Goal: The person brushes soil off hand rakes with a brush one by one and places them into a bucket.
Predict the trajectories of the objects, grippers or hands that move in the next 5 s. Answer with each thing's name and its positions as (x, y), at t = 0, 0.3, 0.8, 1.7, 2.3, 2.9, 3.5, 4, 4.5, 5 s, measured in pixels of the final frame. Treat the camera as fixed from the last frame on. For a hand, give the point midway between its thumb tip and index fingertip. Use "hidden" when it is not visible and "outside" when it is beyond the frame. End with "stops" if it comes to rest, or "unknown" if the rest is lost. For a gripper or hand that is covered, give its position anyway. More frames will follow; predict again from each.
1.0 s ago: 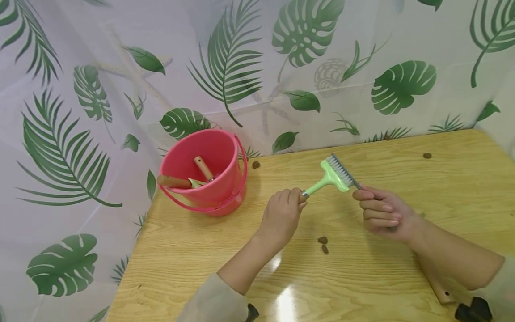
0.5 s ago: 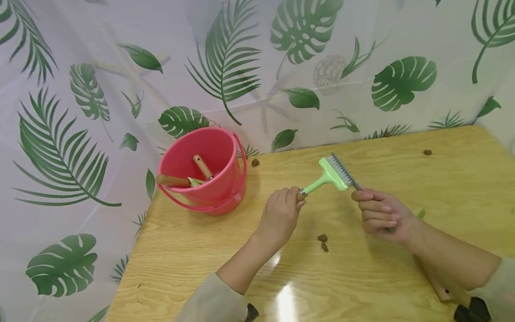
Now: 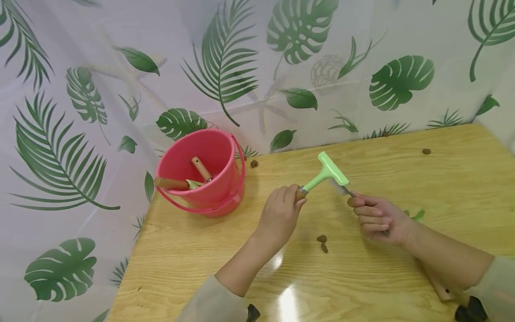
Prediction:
green hand rake with wooden handle: (313, 183) (310, 183) (302, 192) (264, 172) (213, 148) (187, 160) (197, 174) (196, 170) (194, 165) (192, 159)
gray-blue cleaning brush: (352, 195) (351, 198) (360, 208) (379, 186) (404, 176) (424, 177) (423, 179) (424, 179) (426, 178) (431, 176)
left hand: (306, 193) (304, 192) (296, 199) (261, 181) (215, 161) (194, 177) (201, 182) (187, 180) unknown
right hand: (359, 194) (358, 197) (360, 208) (378, 193) (400, 184) (416, 183) (416, 184) (417, 185) (418, 184) (421, 181)

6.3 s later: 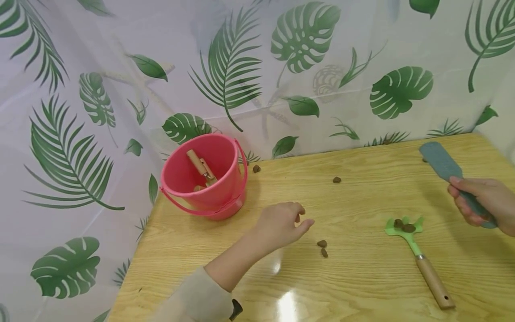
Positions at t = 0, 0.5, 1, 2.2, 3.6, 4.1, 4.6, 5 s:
gray-blue cleaning brush: (455, 181) (469, 182) (479, 183) hidden (477, 188) (460, 194) (452, 192) (443, 191)
green hand rake with wooden handle: (420, 256) (420, 256) (420, 256) (420, 258) (393, 245) (389, 242) (379, 220) (366, 214)
round brown soil clump: (399, 224) (399, 224) (399, 224) (399, 224) (396, 217) (395, 216) (388, 193) (374, 187)
oblong brown soil clump: (409, 228) (409, 228) (409, 228) (409, 228) (405, 229) (404, 228) (398, 206) (384, 200)
left hand: (311, 214) (345, 232) (385, 244) (415, 257) (401, 242) (386, 233) (376, 213) (364, 208)
right hand: (442, 185) (455, 184) (465, 185) unknown

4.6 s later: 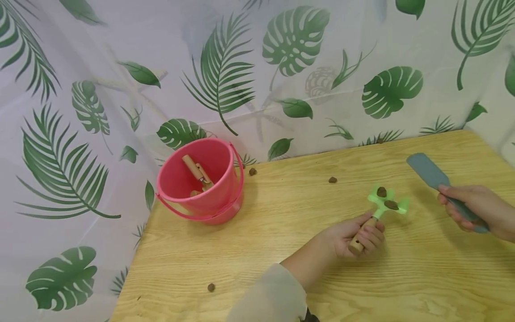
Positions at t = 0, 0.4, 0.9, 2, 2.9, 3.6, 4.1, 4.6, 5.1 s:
gray-blue cleaning brush: (444, 189) (436, 188) (389, 198) (352, 219) (349, 213) (358, 200) (365, 198) (359, 203) (347, 215)
green hand rake with wooden handle: (374, 219) (361, 213) (335, 217) (327, 229) (323, 229) (322, 233) (319, 233) (321, 229) (322, 227)
round brown soil clump: (381, 191) (367, 187) (336, 194) hidden hidden (331, 201) (284, 161) stops
oblong brown soil clump: (391, 205) (377, 199) (346, 206) hidden (333, 218) (332, 221) (329, 220) (331, 215) hidden
left hand: (371, 212) (358, 207) (336, 211) (328, 219) (325, 222) (324, 226) (322, 225) (322, 221) (323, 221)
right hand: (431, 193) (424, 195) (387, 205) (354, 223) (351, 217) (356, 207) (363, 203) (358, 206) (352, 218)

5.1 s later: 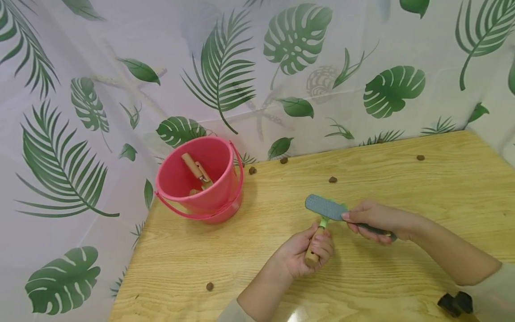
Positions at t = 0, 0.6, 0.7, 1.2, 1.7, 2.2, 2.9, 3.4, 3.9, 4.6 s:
gray-blue cleaning brush: (347, 216) (348, 221) (346, 221) (346, 222) (364, 203) (363, 201) (365, 222) (363, 221) (347, 222) (337, 222)
green hand rake with wooden handle: (322, 227) (321, 231) (321, 231) (322, 233) (316, 235) (316, 234) (318, 232) (321, 231) (326, 236) (333, 240)
left hand: (323, 221) (322, 224) (322, 224) (322, 227) (318, 228) (318, 227) (319, 225) (322, 224) (326, 229) (334, 234)
right hand: (351, 219) (351, 223) (351, 224) (349, 225) (360, 206) (361, 205) (367, 225) (364, 224) (349, 225) (338, 224)

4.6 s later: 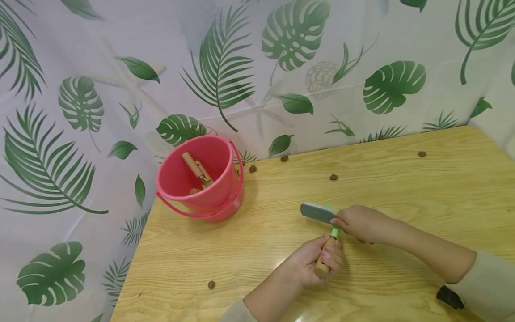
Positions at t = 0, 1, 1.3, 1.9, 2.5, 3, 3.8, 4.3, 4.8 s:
gray-blue cleaning brush: (338, 219) (350, 206) (354, 209) (351, 219) (353, 216) (355, 216) (356, 210) (368, 193) (371, 190)
green hand rake with wooden handle: (333, 237) (326, 226) (325, 225) (324, 225) (326, 227) (325, 228) stops
left hand: (334, 231) (327, 220) (326, 219) (325, 219) (327, 220) (327, 221) (326, 223) (325, 225) (332, 232)
right hand: (338, 222) (354, 210) (362, 208) (356, 218) (355, 221) (357, 221) (357, 214) (366, 200) (368, 197)

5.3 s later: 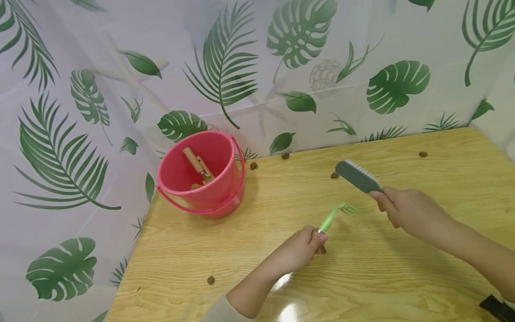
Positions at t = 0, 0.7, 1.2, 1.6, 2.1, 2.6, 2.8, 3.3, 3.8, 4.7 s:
gray-blue cleaning brush: (379, 190) (371, 205) (356, 209) (343, 217) (353, 206) (362, 201) (361, 204) (361, 206) (363, 204) (361, 200)
green hand rake with wooden handle: (321, 231) (314, 221) (315, 215) (314, 214) (311, 214) stops
left hand: (327, 233) (314, 222) (316, 218) (315, 215) (312, 214) stops
right hand: (376, 200) (368, 210) (353, 215) (341, 221) (349, 211) (365, 201) (367, 202) (368, 205) (368, 202) (359, 204)

